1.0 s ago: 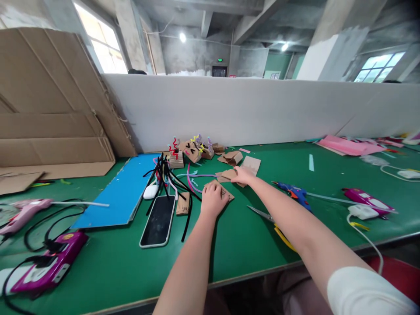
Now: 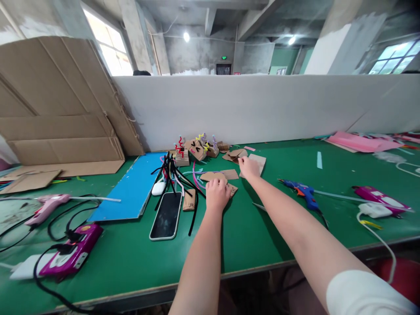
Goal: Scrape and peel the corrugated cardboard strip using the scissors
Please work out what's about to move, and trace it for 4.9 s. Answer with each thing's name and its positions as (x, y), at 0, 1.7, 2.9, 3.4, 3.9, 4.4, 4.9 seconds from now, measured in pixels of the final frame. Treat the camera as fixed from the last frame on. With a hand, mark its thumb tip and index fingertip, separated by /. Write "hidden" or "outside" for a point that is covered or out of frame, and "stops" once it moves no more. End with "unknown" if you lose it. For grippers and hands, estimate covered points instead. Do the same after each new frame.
partly peeled corrugated cardboard sheet: (255, 165) (255, 161) (313, 147) (309, 149) (303, 154) (309, 148) (306, 151)
left hand: (225, 186)/(224, 186) (226, 186)/(225, 187) (256, 169)/(250, 143) (247, 166)/(246, 148) (245, 172)/(247, 168) (243, 156)/(241, 148) (234, 158)/(224, 149)
right hand: (239, 163)/(242, 160) (255, 150)/(258, 150) (280, 171)/(275, 159) (294, 166)/(280, 170) (284, 172)/(273, 172) (272, 174)/(254, 177) (267, 179)/(259, 180)

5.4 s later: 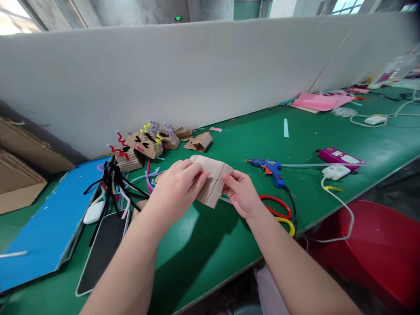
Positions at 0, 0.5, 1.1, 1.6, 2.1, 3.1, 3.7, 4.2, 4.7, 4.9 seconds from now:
partly peeled corrugated cardboard sheet: (211, 179) (213, 185) (214, 191) (215, 180) (215, 174) (211, 174) (213, 175) (210, 173) (212, 175) (209, 171)
left hand: (206, 173)/(200, 183) (224, 192)/(206, 196) (216, 193)/(204, 201) (210, 190)/(203, 194) (208, 186)/(200, 195) (209, 188)/(203, 190) (204, 184)/(200, 188) (207, 184)/(206, 184) (202, 180)/(203, 185) (206, 182)/(207, 182)
right hand: (222, 174)/(219, 176) (226, 174)/(209, 178) (226, 182)/(206, 184) (219, 185)/(205, 187) (214, 185)/(205, 192) (213, 183)/(201, 181) (212, 185)/(200, 184) (210, 188)/(199, 188) stops

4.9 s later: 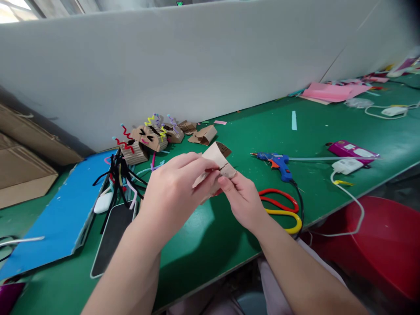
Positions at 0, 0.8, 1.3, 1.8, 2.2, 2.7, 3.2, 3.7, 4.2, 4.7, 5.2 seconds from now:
partly peeled corrugated cardboard sheet: (217, 162) (219, 167) (221, 164) (219, 168) (220, 161) (220, 166) (214, 163) (216, 165) (223, 164) (222, 149) (223, 149)
left hand: (214, 173)/(214, 173) (210, 172)/(210, 177) (215, 173)/(216, 175) (208, 171)/(212, 175) (211, 173)/(215, 173) (207, 172)/(211, 176) (213, 173)/(213, 172) (210, 172)/(209, 177) (216, 176)/(215, 176) (216, 167)/(203, 131) (222, 176)/(213, 129)
right hand: (218, 179)/(207, 180) (214, 183)/(207, 189) (214, 184)/(208, 189) (212, 188)/(205, 194) (212, 186)/(209, 194) (212, 188)/(207, 196) (217, 181)/(210, 184) (216, 181)/(208, 184) (226, 173)/(218, 177) (234, 162)/(226, 166) (231, 172)/(225, 162)

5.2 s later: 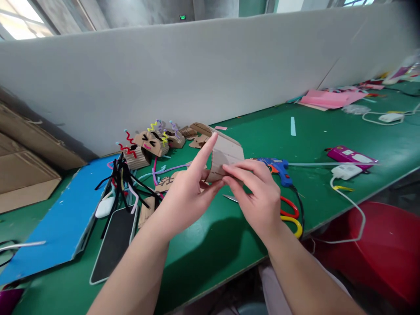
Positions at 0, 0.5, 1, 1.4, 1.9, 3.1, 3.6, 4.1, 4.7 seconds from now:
partly peeled corrugated cardboard sheet: (223, 156) (215, 186) (193, 175) (192, 177) (196, 175) (194, 175) (210, 178) (214, 187) (211, 181)
left hand: (223, 182)/(214, 137) (219, 196)/(229, 147) (220, 201)/(238, 153) (220, 202)/(240, 155) (221, 203)/(240, 155) (219, 199)/(238, 152) (222, 192)/(227, 144) (224, 199)/(237, 150) (223, 193)/(223, 143)
right hand: (231, 178)/(225, 168) (227, 185)/(221, 187) (229, 187)/(226, 190) (232, 184)/(228, 190) (233, 184)/(230, 193) (232, 184)/(229, 191) (231, 185)/(224, 185) (233, 184)/(228, 189) (232, 185)/(226, 188)

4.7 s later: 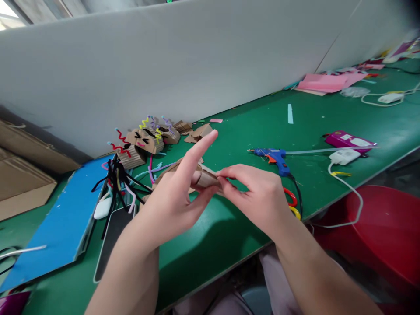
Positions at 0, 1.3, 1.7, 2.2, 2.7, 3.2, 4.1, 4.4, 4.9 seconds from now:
partly peeled corrugated cardboard sheet: (203, 176) (205, 178) (204, 173) (206, 173) (205, 176) (208, 171) (209, 175) (209, 175) (212, 177)
left hand: (216, 187)/(212, 134) (213, 189)/(211, 132) (212, 186)/(206, 128) (210, 184)/(206, 129) (216, 191)/(216, 135) (217, 190)/(217, 135) (220, 194)/(231, 143) (221, 195)/(232, 145) (226, 197)/(234, 146)

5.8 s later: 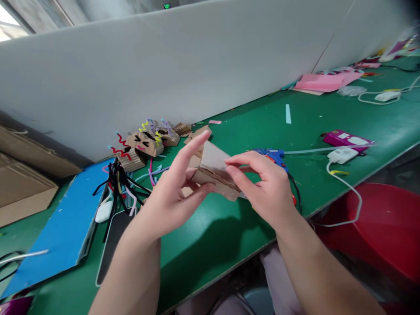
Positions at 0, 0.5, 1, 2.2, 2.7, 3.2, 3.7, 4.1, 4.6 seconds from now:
partly peeled corrugated cardboard sheet: (214, 171) (207, 167) (203, 170) (210, 182) (216, 186) (207, 176) (217, 182) (207, 176) (213, 180)
left hand: (214, 187)/(207, 135) (208, 169)/(174, 118) (216, 179)/(178, 116) (230, 198)/(213, 133) (234, 203)/(228, 139) (231, 204)/(239, 149) (225, 198)/(205, 129) (217, 188)/(192, 123) (217, 191)/(192, 124)
right hand: (233, 169)/(227, 166) (224, 180)/(219, 164) (224, 181)/(218, 169) (221, 183)/(220, 181) (222, 179)/(218, 182) (229, 175)/(229, 184) (234, 170)/(229, 179) (221, 186)/(221, 177) (226, 173)/(225, 176)

